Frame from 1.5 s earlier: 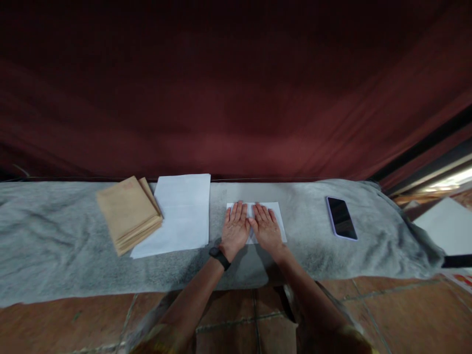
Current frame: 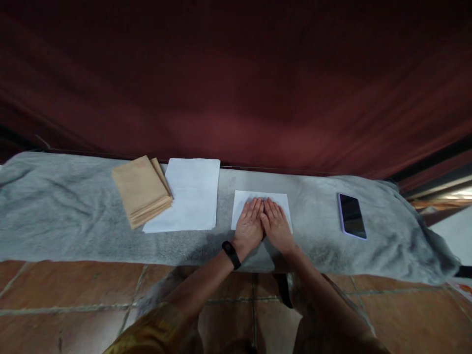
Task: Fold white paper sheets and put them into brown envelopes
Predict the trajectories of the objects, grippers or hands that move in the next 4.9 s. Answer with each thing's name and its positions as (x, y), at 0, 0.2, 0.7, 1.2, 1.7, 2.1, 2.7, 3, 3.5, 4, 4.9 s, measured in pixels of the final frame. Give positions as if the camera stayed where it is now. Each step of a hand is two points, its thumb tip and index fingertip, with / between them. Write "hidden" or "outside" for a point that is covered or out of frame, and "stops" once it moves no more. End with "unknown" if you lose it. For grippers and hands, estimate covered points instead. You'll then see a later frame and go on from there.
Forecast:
left hand: (261, 220)/(264, 203) (260, 221)/(263, 205) (256, 218)/(254, 203) (248, 215)/(243, 200) (259, 213)/(262, 198) (254, 208)/(253, 194) (245, 208)/(241, 194) (241, 206)/(236, 193) unknown
right hand: (264, 217)/(264, 202) (263, 218)/(264, 204) (272, 217)/(275, 202) (280, 214)/(286, 201) (262, 210)/(262, 198) (264, 209)/(267, 197) (272, 210)/(277, 197) (277, 210)/(284, 198) (249, 229)/(254, 208) unknown

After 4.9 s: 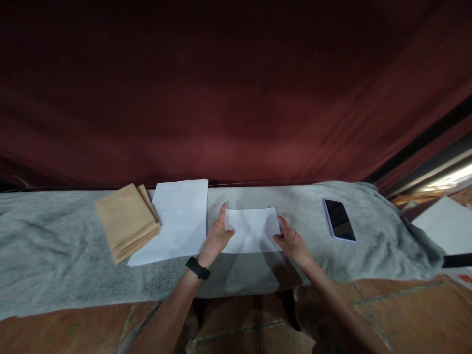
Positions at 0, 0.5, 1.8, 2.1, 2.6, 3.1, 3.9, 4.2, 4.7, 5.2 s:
left hand: (231, 231)/(224, 205) (239, 233)/(240, 217) (246, 230)/(246, 214) (246, 229)/(239, 213) (241, 231)/(232, 215) (260, 244)/(257, 226) (274, 277)/(271, 246) (274, 288)/(271, 254) (250, 237)/(252, 227) (251, 233)/(247, 216)
right hand: (278, 236)/(278, 217) (278, 238)/(277, 221) (250, 228)/(251, 215) (256, 227)/(259, 213) (266, 228)/(271, 213) (269, 228)/(272, 214) (253, 231)/(248, 219) (253, 228)/(249, 217) (252, 232)/(248, 218) (251, 242)/(247, 226)

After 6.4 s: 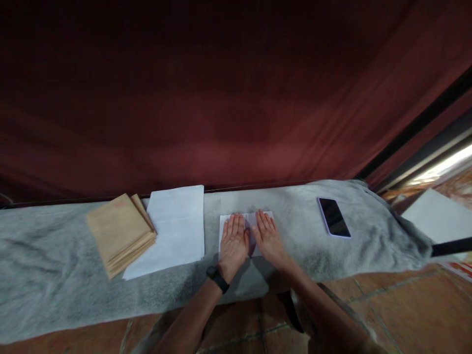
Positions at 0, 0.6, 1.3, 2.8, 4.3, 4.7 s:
left hand: (244, 233)/(241, 218) (241, 231)/(238, 217) (236, 232)/(227, 218) (251, 241)/(249, 224) (242, 231)/(240, 217) (238, 232)/(232, 218)
right hand: (255, 229)/(256, 215) (252, 228)/(256, 214) (264, 227)/(272, 213) (256, 235)/(256, 219) (251, 232)/(252, 218) (258, 229)/(264, 215)

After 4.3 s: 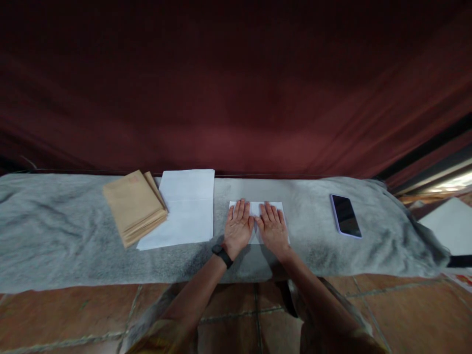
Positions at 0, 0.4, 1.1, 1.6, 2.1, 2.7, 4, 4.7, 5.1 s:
left hand: (250, 218)/(249, 204) (247, 219)/(241, 204) (255, 225)/(255, 208) (256, 228)/(258, 212) (257, 228)/(258, 212) (255, 224)/(253, 209) (255, 226)/(258, 209) (246, 220)/(239, 205) (243, 217)/(235, 203)
right hand: (259, 220)/(261, 207) (267, 218)/(273, 205) (272, 218)/(279, 205) (258, 224)/(256, 210) (261, 223)/(261, 208) (263, 221)/(266, 207) (257, 222)/(256, 209) (268, 219)/(273, 206) (273, 218)/(279, 205)

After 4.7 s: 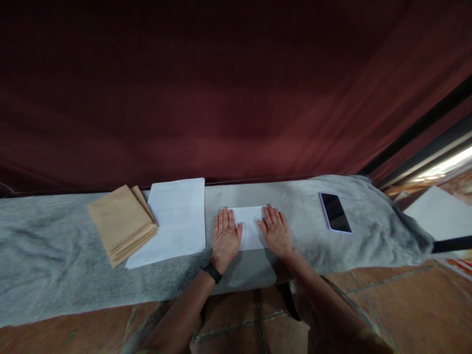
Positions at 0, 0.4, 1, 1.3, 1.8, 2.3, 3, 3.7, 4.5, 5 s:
folded white paper sheet: (249, 228) (249, 227) (249, 227) (249, 227) (249, 228) (249, 227) (249, 227) (249, 227) (235, 203) (248, 223)
left hand: (239, 226)/(231, 212) (235, 224)/(226, 211) (247, 232)/(249, 214) (245, 229)/(241, 214) (238, 227)/(230, 212) (244, 230)/(241, 214) (239, 230)/(234, 214) (238, 229)/(233, 213) (232, 215)/(235, 207) (230, 223)/(222, 213)
right hand: (260, 223)/(265, 209) (266, 222)/(271, 208) (252, 229)/(251, 214) (255, 226)/(258, 211) (263, 223)/(268, 209) (257, 224)/(259, 208) (262, 224)/(267, 210) (273, 222)/(274, 219) (275, 207)/(264, 207) (270, 224)/(266, 217)

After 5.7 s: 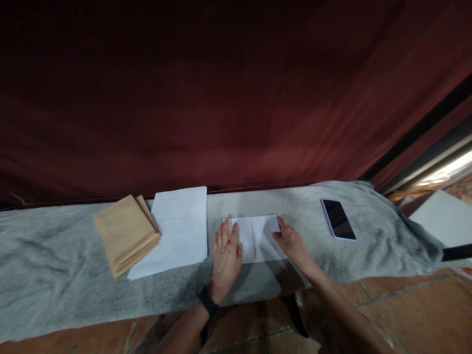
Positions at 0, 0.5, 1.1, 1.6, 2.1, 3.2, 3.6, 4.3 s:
left hand: (235, 245)/(237, 225) (249, 243)/(251, 225) (239, 239)/(234, 222) (236, 240)/(229, 223) (245, 243)/(242, 227) (230, 229)/(225, 221) (254, 246)/(253, 230) (247, 241)/(244, 224)
right hand: (278, 233)/(278, 218) (250, 238)/(249, 224) (261, 233)/(265, 218) (269, 231)/(276, 217) (255, 242)/(256, 224) (260, 240)/(263, 223) (260, 239)/(263, 223) (254, 236)/(256, 221)

